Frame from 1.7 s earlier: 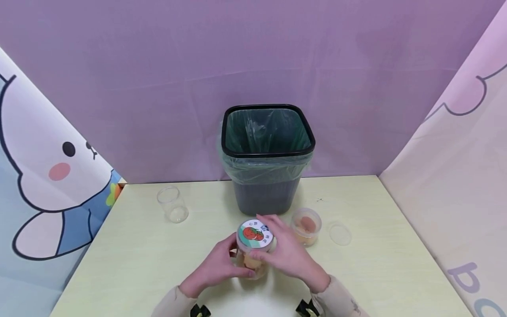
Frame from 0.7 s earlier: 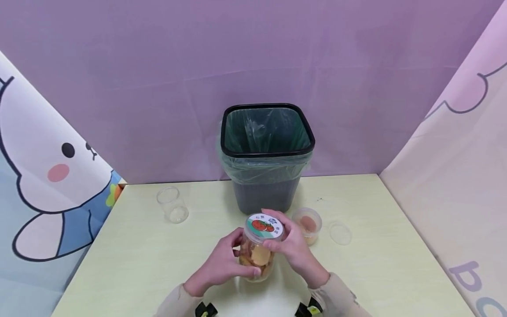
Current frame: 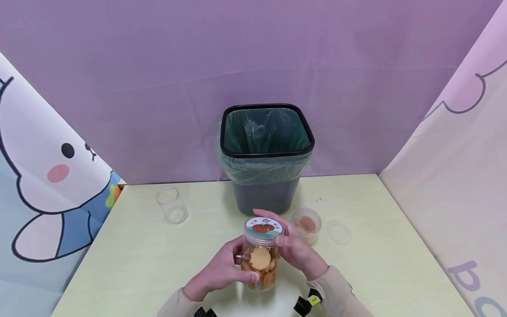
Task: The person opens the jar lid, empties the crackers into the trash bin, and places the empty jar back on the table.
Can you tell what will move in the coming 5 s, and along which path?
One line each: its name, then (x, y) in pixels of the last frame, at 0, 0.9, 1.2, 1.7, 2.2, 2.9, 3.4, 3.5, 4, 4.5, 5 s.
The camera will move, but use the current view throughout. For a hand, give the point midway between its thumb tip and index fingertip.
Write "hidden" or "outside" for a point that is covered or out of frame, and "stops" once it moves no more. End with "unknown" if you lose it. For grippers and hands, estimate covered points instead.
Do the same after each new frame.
tall clear plastic jar: (261, 261) (251, 247) (251, 246) (255, 252) (253, 252) (255, 252) (254, 252) (253, 252) (254, 253) (255, 254) (258, 265)
lid with tomato label: (264, 229) (254, 218) (254, 220) (262, 226) (257, 224) (259, 226) (258, 225) (256, 224) (257, 225) (260, 228) (265, 231)
left hand: (259, 257) (251, 244) (251, 243) (257, 250) (254, 249) (255, 251) (254, 251) (253, 250) (254, 251) (255, 252) (257, 265)
right hand: (261, 223) (264, 217) (260, 219) (258, 222) (266, 218) (268, 218) (266, 220) (269, 220) (271, 219) (258, 226) (263, 228)

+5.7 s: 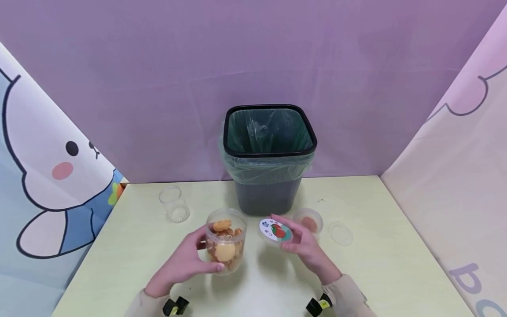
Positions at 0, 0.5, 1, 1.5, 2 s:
tall clear plastic jar: (226, 243) (197, 197) (200, 150) (217, 125) (227, 119)
lid with tomato label: (276, 232) (269, 256) (270, 264) stops
left hand: (223, 246) (197, 204) (196, 155) (206, 126) (214, 108)
right hand: (273, 231) (266, 256) (267, 265) stops

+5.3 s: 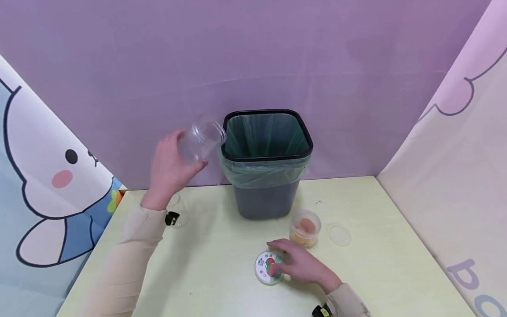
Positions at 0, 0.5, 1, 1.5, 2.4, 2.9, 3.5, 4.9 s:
tall clear plastic jar: (201, 142) (203, 177) (207, 198) (209, 205) stops
short clear plastic jar: (304, 231) (304, 231) (304, 231) (304, 231) (304, 231) (304, 230) (294, 236) (270, 250)
translucent plastic screw lid: (306, 223) (306, 223) (306, 223) (306, 223) (306, 222) (306, 223) (297, 225) (272, 236)
left hand: (194, 147) (204, 182) (207, 202) (208, 209) (204, 216) (201, 228) (229, 236) (273, 256)
right hand: (268, 257) (279, 253) (309, 251) (323, 236) (307, 225) (307, 225) (298, 227) (278, 236)

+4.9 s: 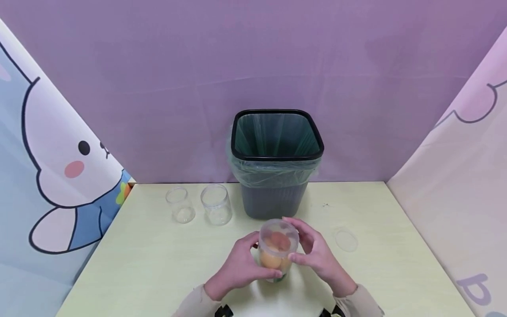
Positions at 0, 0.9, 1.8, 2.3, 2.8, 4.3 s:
short clear plastic jar: (276, 251) (277, 251) (279, 267) (268, 247) (271, 245) (270, 248)
translucent plastic screw lid: (279, 237) (281, 238) (283, 250) (268, 233) (273, 232) (273, 234)
left hand: (278, 258) (277, 259) (277, 275) (269, 253) (273, 249) (271, 256)
right hand: (284, 238) (285, 238) (280, 248) (283, 230) (275, 231) (277, 234)

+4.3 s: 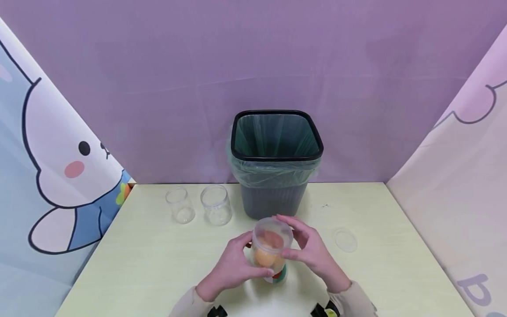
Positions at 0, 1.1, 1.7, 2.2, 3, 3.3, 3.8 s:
short clear plastic jar: (269, 248) (269, 253) (257, 244) (249, 238) (244, 237) stops
translucent plastic screw lid: (273, 234) (279, 234) (306, 228) (303, 249) stops
left hand: (270, 256) (270, 259) (255, 250) (248, 244) (242, 242) stops
right hand: (276, 234) (274, 231) (299, 226) (298, 246) (305, 225) (318, 189) (312, 142)

